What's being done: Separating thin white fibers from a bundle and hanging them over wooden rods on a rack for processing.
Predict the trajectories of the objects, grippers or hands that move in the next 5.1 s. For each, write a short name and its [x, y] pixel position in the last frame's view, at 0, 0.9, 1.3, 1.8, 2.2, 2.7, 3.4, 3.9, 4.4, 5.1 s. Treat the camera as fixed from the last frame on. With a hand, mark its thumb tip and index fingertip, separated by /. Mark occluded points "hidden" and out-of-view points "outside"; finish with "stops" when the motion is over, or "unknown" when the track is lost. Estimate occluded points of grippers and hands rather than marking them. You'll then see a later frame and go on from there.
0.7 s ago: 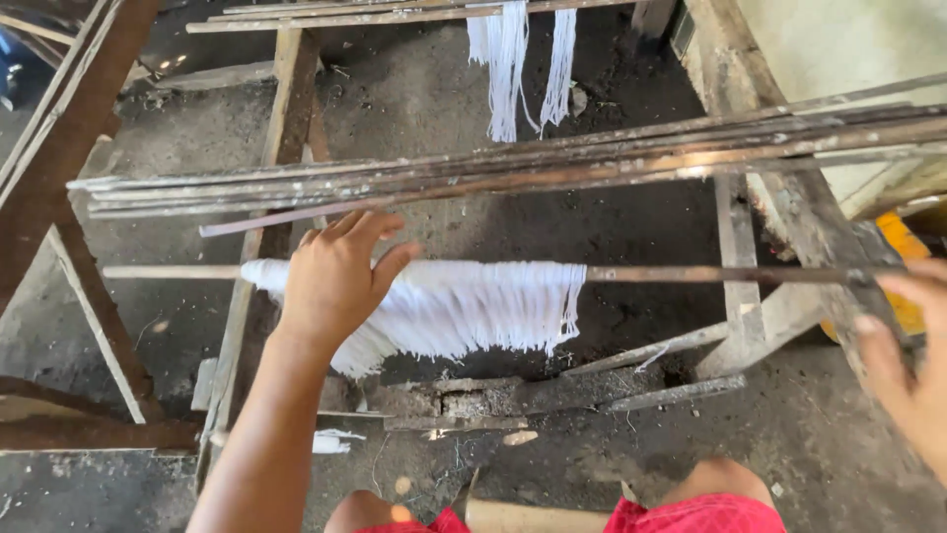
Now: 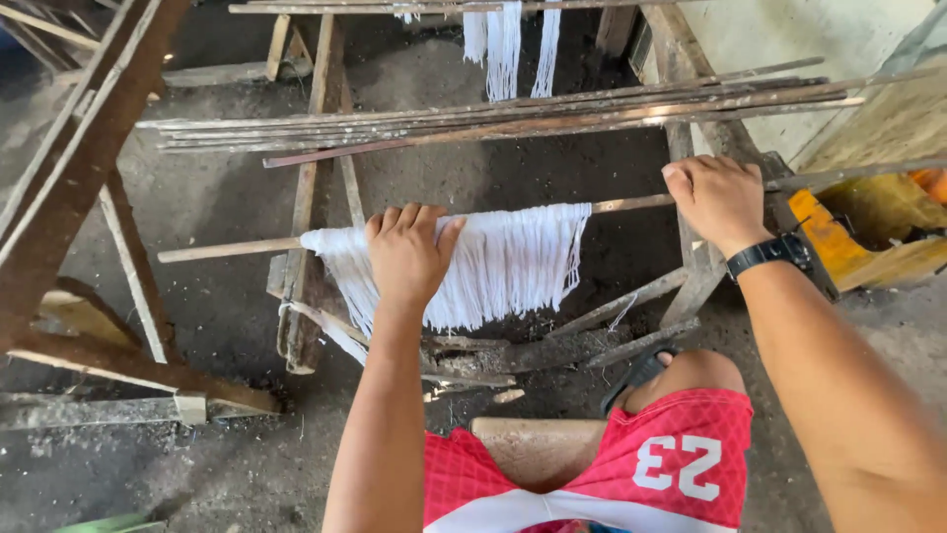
thin reddish wooden rod: [562, 126] [562, 126] [562, 126] [562, 126] [564, 133] [586, 151] [562, 143] stops
left hand: [463, 226]/[444, 217] [473, 221]/[448, 225] [468, 222]/[449, 225] [462, 223]/[447, 220] [459, 220]/[439, 218] [455, 221]/[442, 218] [461, 226]/[448, 223] [467, 230]/[449, 218] [646, 244]/[643, 242] [597, 266]/[609, 273]
right hand: [673, 175]/[675, 172] [395, 460]/[359, 408] outside [615, 168]/[608, 150] [628, 114]/[615, 112] [593, 152]/[598, 159] [600, 251]/[603, 237] [641, 244]/[640, 232] [658, 264]/[648, 263] [653, 251]/[645, 252]

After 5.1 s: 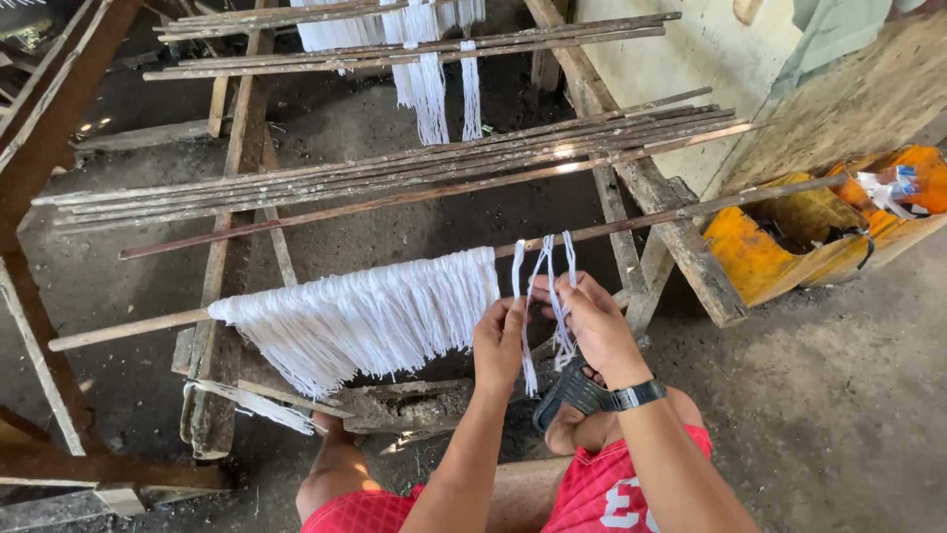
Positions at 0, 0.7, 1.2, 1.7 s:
small bunch of white fiber strands: [556, 299] [537, 289] [534, 287] [560, 305]
left hand: [515, 303]/[529, 308] [514, 311]/[519, 321] [519, 338]/[513, 346] [512, 345]/[516, 358]
right hand: [561, 285]/[556, 285] [509, 304]/[507, 292] [520, 299]/[507, 295] [555, 305]/[542, 297]

